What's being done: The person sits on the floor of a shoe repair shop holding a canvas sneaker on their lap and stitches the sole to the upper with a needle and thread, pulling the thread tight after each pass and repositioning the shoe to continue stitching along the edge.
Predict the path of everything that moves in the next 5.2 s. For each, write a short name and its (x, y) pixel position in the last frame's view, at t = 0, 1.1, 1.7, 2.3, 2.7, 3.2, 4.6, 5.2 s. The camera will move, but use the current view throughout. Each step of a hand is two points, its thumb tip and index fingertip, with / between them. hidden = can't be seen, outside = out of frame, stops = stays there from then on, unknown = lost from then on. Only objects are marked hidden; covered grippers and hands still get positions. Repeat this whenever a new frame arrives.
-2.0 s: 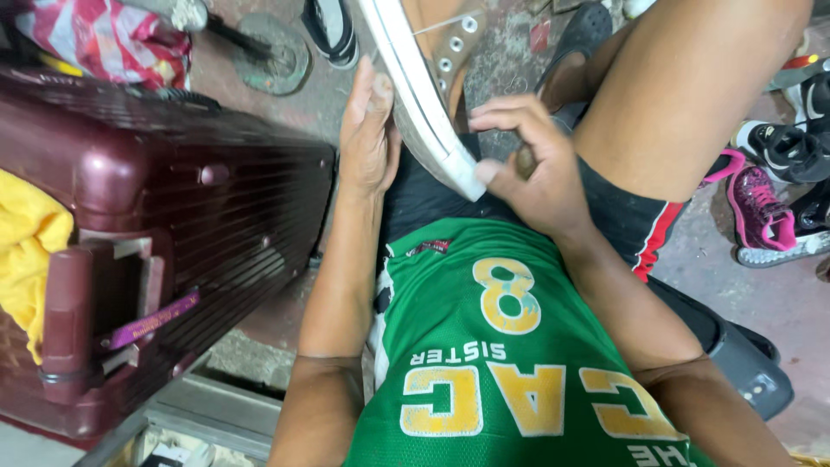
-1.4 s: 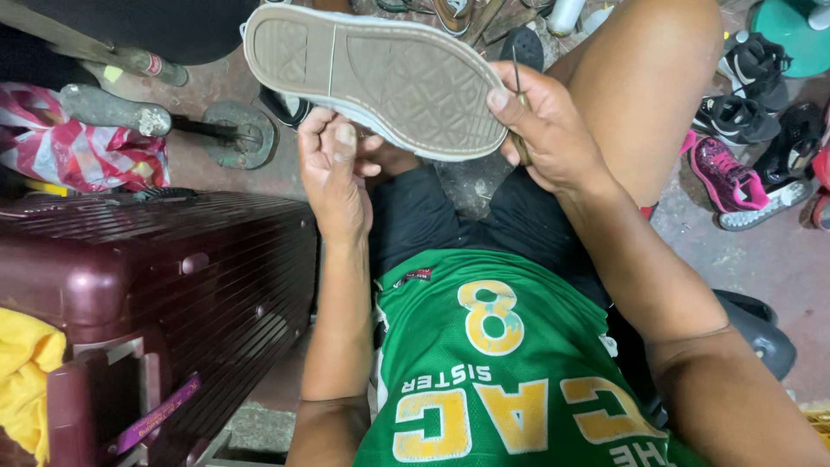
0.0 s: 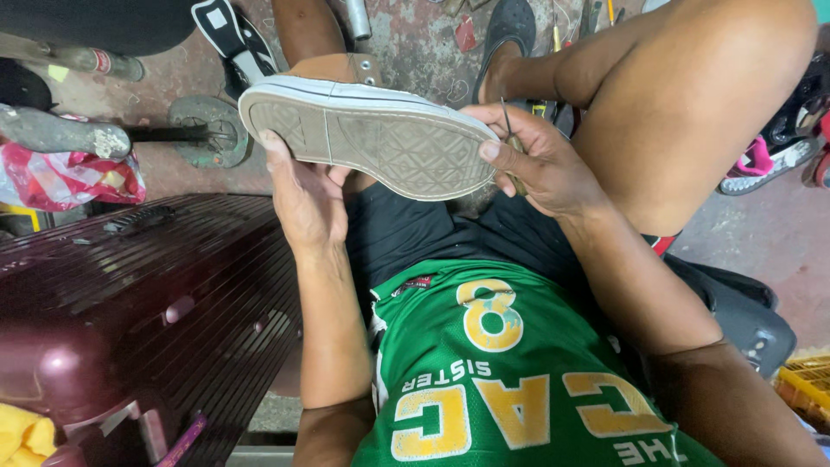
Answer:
tan canvas sneaker: (367, 130) (316, 128) (334, 121) (386, 168) (370, 169) (384, 143) (381, 233) (383, 264)
stitching awl: (512, 145) (482, 172) (514, 172) (593, 74) (571, 40) hidden (535, 172) (589, 179)
white thread: (327, 130) (326, 93) (334, 96) (370, 138) (359, 139) (383, 133) (466, 193) (480, 158)
left hand: (271, 142)/(294, 107) (234, 141)/(227, 98) (272, 126)/(249, 85) (335, 117)/(359, 112) (328, 94)/(352, 88) (335, 82)/(358, 94) (354, 198)/(319, 161) (351, 230)/(317, 187)
right hand: (483, 146)/(459, 121) (455, 202)/(436, 160) (482, 200)/(467, 146) (611, 27)/(605, 33) (560, 15)/(562, 0) outside (525, 155)/(515, 154) unknown

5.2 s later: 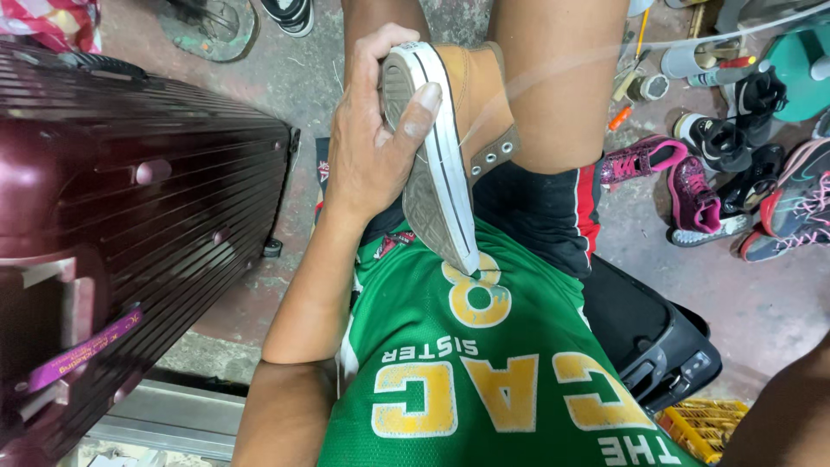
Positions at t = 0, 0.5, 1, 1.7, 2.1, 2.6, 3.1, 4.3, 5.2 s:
tan canvas sneaker: (447, 145) (497, 142) (485, 136) (484, 110) (483, 102) (484, 90) (491, 77) (476, 87) (483, 109)
stitching awl: (661, 121) (712, 136) (532, 164) (516, 149) (514, 140) (512, 137) (513, 135) (525, 113) (570, 113)
white thread: (556, 79) (585, 38) (579, 46) (564, 44) (562, 45) (550, 41) (552, 35) (539, 32) (483, 112)
left hand: (434, 91)/(405, 37) (495, 85)/(479, 29) (486, 89)/(468, 31) (466, 118)/(469, 27) (470, 110)/(467, 22) (469, 103)/(465, 15) (486, 91)/(479, 0) (480, 85)/outside (318, 111)/(313, 109)

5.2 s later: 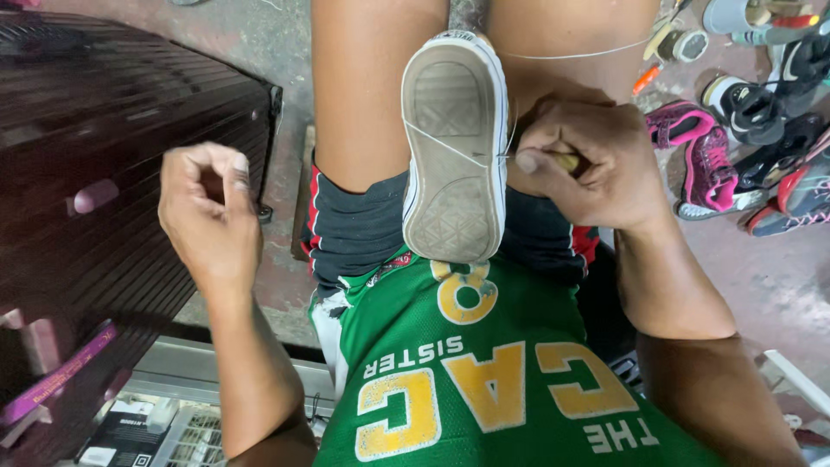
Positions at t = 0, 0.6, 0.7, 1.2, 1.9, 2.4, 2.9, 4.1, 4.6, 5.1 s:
tan canvas sneaker: (454, 145) (500, 156) (503, 156) (447, 156) (439, 150) (445, 128) (451, 137) (467, 140) (461, 127) (441, 146)
stitching awl: (551, 160) (600, 175) (601, 177) (524, 180) (496, 174) (500, 144) (530, 156) (569, 186) (560, 178) hidden
white thread: (454, 149) (474, 172) (461, 175) (448, 177) (447, 175) (454, 161) (475, 166) (500, 188) (511, 162) (535, 106)
left hand: (263, 147)/(257, 147) (409, 171)/(404, 161) (392, 174)/(387, 171) (399, 181)/(417, 170) (435, 185)/(425, 165) (440, 174)/(428, 154) (502, 191)/(448, 139) (442, 186)/(444, 122) (509, 220)/(492, 125) (501, 219)/(450, 112)
right hand: (523, 151)/(537, 156) (574, 166)/(582, 172) (576, 167)/(585, 174) (499, 180)/(507, 170) (485, 170)/(499, 169) (477, 161)/(539, 159) (529, 156)/(591, 153) (522, 194)/(536, 189) (563, 140)/(567, 132) unknown

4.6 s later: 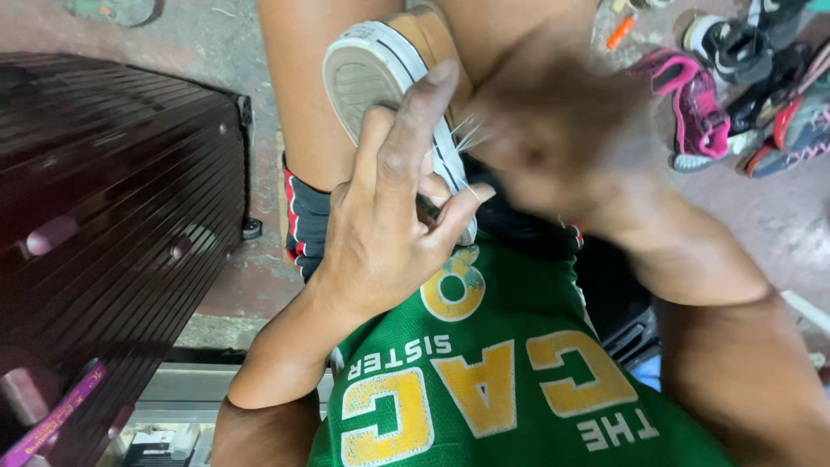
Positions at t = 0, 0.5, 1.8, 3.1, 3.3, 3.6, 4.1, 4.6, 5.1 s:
tan canvas sneaker: (396, 104) (378, 128) (390, 131) (388, 127) (389, 121) (393, 120) (391, 118) (400, 110) (408, 86)
stitching awl: (519, 145) hidden (469, 148) (465, 145) (464, 146) (475, 152) (448, 125) (497, 133) (573, 96)
white thread: (464, 136) (478, 68) (418, 139) (385, 156) (322, 159) (363, 142) (397, 150) (416, 147) (464, 125)
left hand: (471, 197)/(420, 96) (461, 198)/(374, 88) (328, 163)/(311, 156) (331, 193)/(291, 216) (197, 167)/(180, 219) (298, 166)/(225, 118) (377, 152)/(329, 202) (346, 134)/(337, 133) (415, 150)/(337, 161)

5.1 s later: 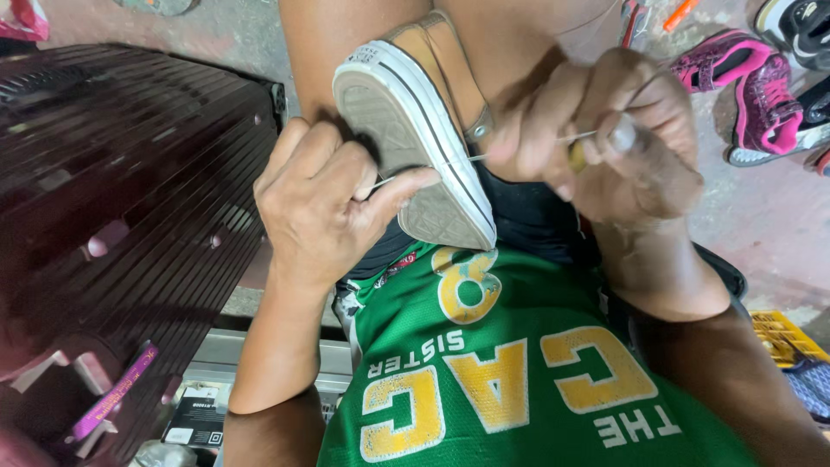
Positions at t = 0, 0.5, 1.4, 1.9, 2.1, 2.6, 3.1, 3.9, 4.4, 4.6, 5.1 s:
tan canvas sneaker: (418, 130) (414, 106) (436, 142) (422, 139) (413, 138) (400, 162) (401, 169) (408, 153) (414, 149) (410, 145) (409, 133)
stitching awl: (578, 153) (540, 164) (492, 178) (475, 171) (460, 161) (489, 161) (509, 156) (507, 152) (491, 161) (469, 162) (465, 138)
white thread: (477, 157) (475, 142) (484, 102) (484, 102) (484, 102) (484, 102) (484, 102) (374, 197) (417, 170) (427, 170) (433, 162)
left hand: (429, 179)/(352, 193) (389, 151)/(336, 159) (428, 156)/(384, 61) (419, 150)/(375, 69) (413, 143)/(366, 68) (414, 141)/(365, 72) (407, 143)/(358, 75) (293, 231)/(300, 229) (370, 177)/(383, 165) (398, 184)/(394, 159) (403, 172)/(385, 145)
right hand: (617, 126)/(593, 147) (570, 59)/(562, 100) (498, 181)/(478, 157) (500, 185)/(469, 159) (497, 177)/(461, 153) (502, 167)/(472, 152) (474, 159)/(469, 153) (474, 168)/(475, 152) (477, 173)/(471, 152) (469, 164)/(465, 152) (449, 153)/(499, 143)

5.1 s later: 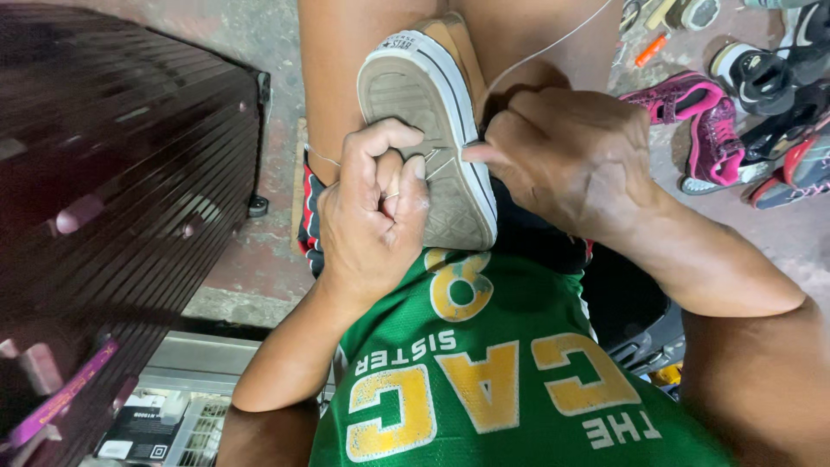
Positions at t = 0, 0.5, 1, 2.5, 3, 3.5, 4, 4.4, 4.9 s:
tan canvas sneaker: (428, 127) (448, 128) (466, 114) (448, 119) (447, 119) (431, 141) (427, 144) (425, 128) (431, 136)
stitching awl: (482, 137) (545, 132) (608, 156) hidden (512, 186) (519, 160) (514, 161) (502, 147) (521, 165)
white thread: (438, 162) (462, 149) (520, 149) (519, 118) (487, 193) (475, 146) (450, 143) (398, 145) (409, 146)
left hand: (417, 166)/(404, 137) (504, 176)/(425, 120) (527, 189)/(515, 154) (536, 204)/(489, 86) (486, 212)/(438, 122) (404, 215)/(365, 172) (362, 193)/(361, 168) (284, 156)/(251, 203) (322, 154)/(252, 106)
right hand: (465, 151)/(515, 144) (510, 145)/(596, 133) (578, 169)/(648, 159) (739, 66)/(756, 31) (544, 171)/(539, 146) (460, 205)/(491, 121) (439, 185)/(469, 116) (436, 165)/(453, 94) (462, 210)/(499, 82)

